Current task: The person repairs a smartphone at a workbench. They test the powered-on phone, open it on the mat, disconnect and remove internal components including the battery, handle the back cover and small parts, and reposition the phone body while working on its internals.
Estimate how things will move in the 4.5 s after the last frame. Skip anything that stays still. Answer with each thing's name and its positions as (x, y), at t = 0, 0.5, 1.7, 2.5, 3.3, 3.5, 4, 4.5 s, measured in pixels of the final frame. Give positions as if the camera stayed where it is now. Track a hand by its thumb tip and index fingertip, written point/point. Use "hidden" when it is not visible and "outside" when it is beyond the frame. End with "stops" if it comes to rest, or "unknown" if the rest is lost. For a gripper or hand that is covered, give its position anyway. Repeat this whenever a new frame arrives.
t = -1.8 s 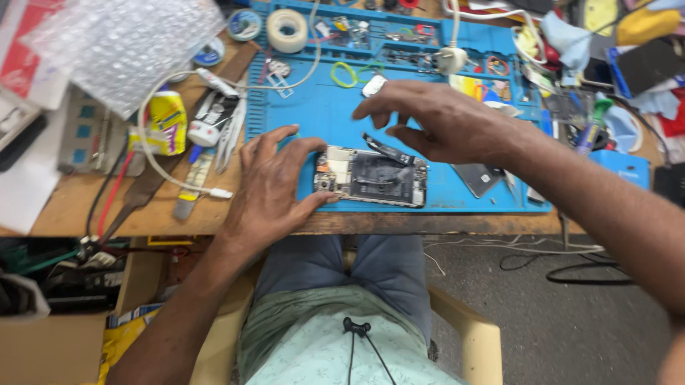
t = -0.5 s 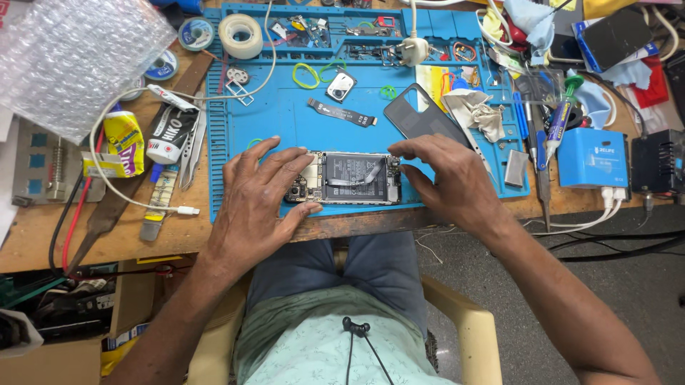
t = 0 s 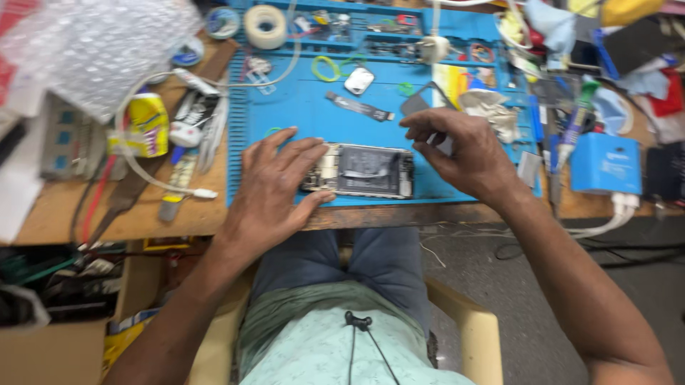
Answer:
opened smartphone body: (359, 171) (361, 173) (361, 171) (358, 174) (362, 171) (357, 174) (344, 173) (355, 170)
thin black flex cable: (367, 174) (367, 174) (373, 174) (374, 176) (367, 168) (367, 168) (352, 125) (344, 137)
right hand: (419, 147)/(406, 126) (412, 187)/(419, 177) (423, 156)/(417, 147) (417, 170)/(418, 158) (423, 144)/(412, 136) (406, 159)/(394, 147) (346, 176)/(335, 163) (345, 194)/(338, 172)

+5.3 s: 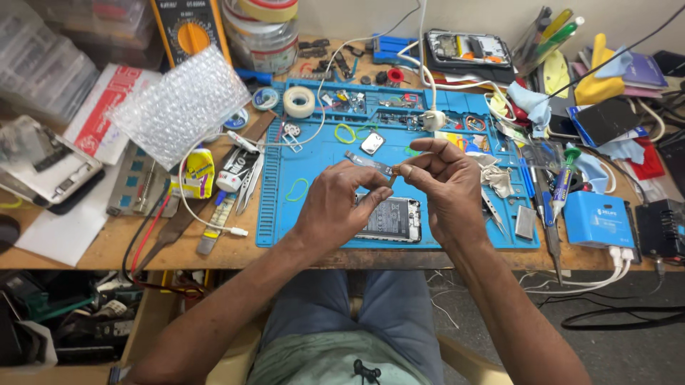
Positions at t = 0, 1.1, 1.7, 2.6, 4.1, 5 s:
wide black flex cable with white print: (367, 164) (367, 164) (367, 164) (367, 164) (369, 169) (397, 185)
thin black flex cable: (392, 180) (462, 194) stops
left hand: (391, 195)/(386, 184) (362, 167)/(365, 154) (368, 187)/(373, 170) (367, 182)/(369, 166) (340, 164)/(340, 163) (375, 177)/(369, 162)
right hand: (405, 168)/(413, 145) (450, 163)/(449, 151) (477, 206)/(478, 191) (443, 190)/(441, 177) (409, 235)/(412, 217) (410, 212)/(407, 196)

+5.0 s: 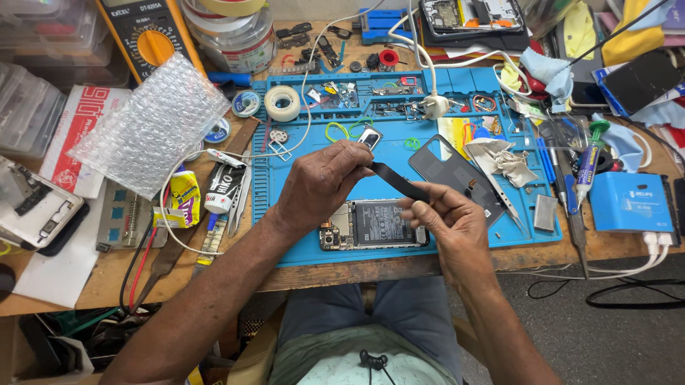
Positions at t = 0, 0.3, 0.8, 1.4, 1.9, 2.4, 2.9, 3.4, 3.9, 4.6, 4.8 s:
opened smartphone body: (374, 224) (374, 224) (374, 224) (374, 224) (374, 224) (374, 224) (374, 224) (374, 224) (371, 222) (393, 106) (386, 92)
wide black flex cable with white print: (398, 181) (399, 184) (443, 140) (429, 186) (429, 186) (429, 186) (447, 194) (428, 195) stops
camera lens cover: (369, 139) (369, 139) (369, 139) (369, 139) (357, 144) (354, 106) (286, 137) stops
dark phone back cover: (456, 178) (456, 178) (456, 178) (456, 178) (456, 178) (456, 178) (456, 178) (455, 180) (435, 179) stops
left hand: (374, 173)/(366, 159) (383, 190)/(376, 172) (334, 123)/(316, 97) (312, 104)/(295, 88) (240, 66)/(214, 53) (223, 58)/(205, 54) (321, 116)/(306, 109) (324, 115)/(313, 105) (330, 105)/(316, 94) (320, 62)/(328, 59) (372, 96)/(374, 84)
right hand: (416, 205)/(412, 186) (405, 192)/(401, 192) (448, 152)/(445, 139) (393, 148)/(401, 133) (366, 132)/(363, 128) (365, 110)/(362, 98) (460, 206)/(463, 190) (453, 179)/(471, 157) (405, 243)/(391, 195) (419, 105)/(409, 102) (410, 91)/(399, 88)

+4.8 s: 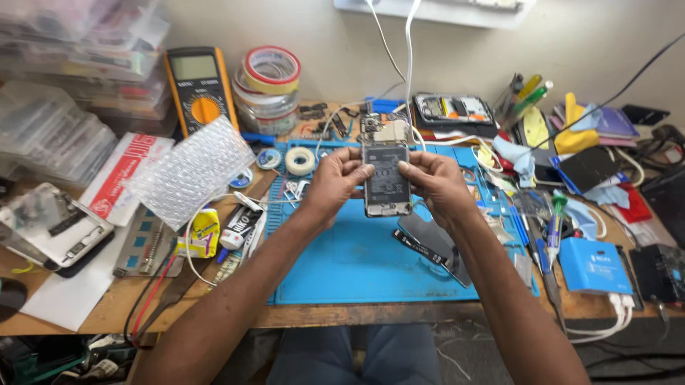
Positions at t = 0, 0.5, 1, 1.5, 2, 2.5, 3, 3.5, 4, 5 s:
opened smartphone body: (385, 164) (376, 180) (374, 188) (375, 192) (373, 189) (369, 186) (371, 184) (361, 196) (353, 204) (362, 184)
left hand: (372, 166)/(374, 157) (363, 185)/(365, 176) (361, 188)/(363, 188) (361, 193)/(361, 193) (358, 192)/(359, 190) (355, 188)/(357, 185) (357, 185)/(361, 177) (348, 170)/(350, 160) (338, 167)/(340, 161) (357, 181)/(344, 154)
right hand: (404, 165)/(395, 162) (394, 201)/(386, 188) (392, 212)/(385, 201) (392, 215)/(385, 205) (392, 211)/(383, 200) (388, 218)/(380, 192) (383, 218)/(377, 195) (378, 227)/(368, 204) (372, 235)/(362, 214) (366, 229)/(375, 182)

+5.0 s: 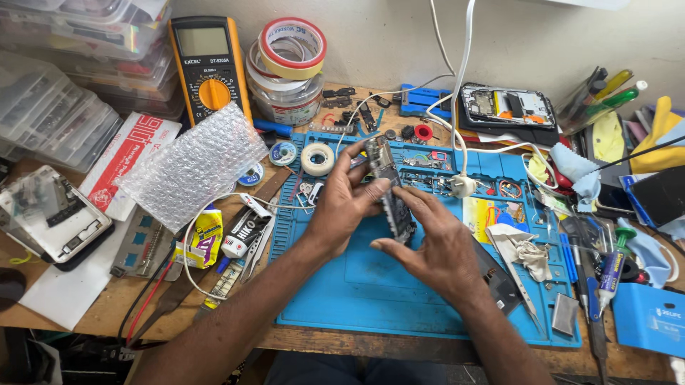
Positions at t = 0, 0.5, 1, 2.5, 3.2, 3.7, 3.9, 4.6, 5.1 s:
opened smartphone body: (390, 188) (407, 175) (388, 186) (387, 192) (390, 181) (400, 193) (410, 209) (413, 200) (426, 203)
left hand: (383, 181)/(373, 146) (389, 184)/(394, 173) (363, 167)/(405, 170) (361, 162)/(406, 160) (355, 159)/(407, 151) (372, 175)/(411, 161) (379, 182)/(430, 187) (384, 180)/(415, 172) (414, 204)/(410, 210)
right hand: (388, 235)/(404, 184) (417, 202)/(411, 179) (402, 212)/(403, 181) (363, 134)/(402, 65) (362, 249)/(442, 160) (371, 229)/(463, 121) (407, 159)/(479, 70) (428, 214)/(427, 205) (429, 226)/(432, 205)

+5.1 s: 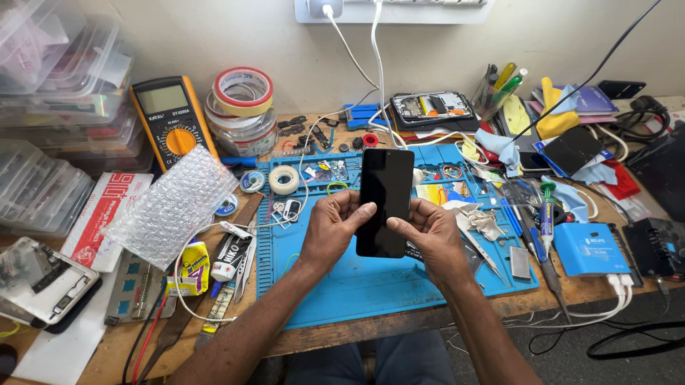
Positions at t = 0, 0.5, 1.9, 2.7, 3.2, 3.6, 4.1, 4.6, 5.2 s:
opened smartphone body: (384, 202) (385, 205) (340, 212) (343, 218) (344, 217) (349, 221) (352, 217) (351, 218) (346, 219)
left hand: (373, 205)/(372, 212) (363, 200)/(374, 214) (317, 205)/(368, 203) (328, 210)/(369, 210) (341, 213)/(371, 211) (334, 210)/(376, 217) (343, 207)/(383, 215) (336, 205)/(376, 219) (330, 211)/(371, 220)
right hand: (391, 222)/(390, 204) (406, 213)/(394, 212) (390, 253)/(390, 242) (399, 251)/(390, 247) (384, 256)/(386, 247) (397, 241)/(393, 237) (394, 248)/(394, 253) (392, 252)/(389, 244) (395, 260)/(388, 261)

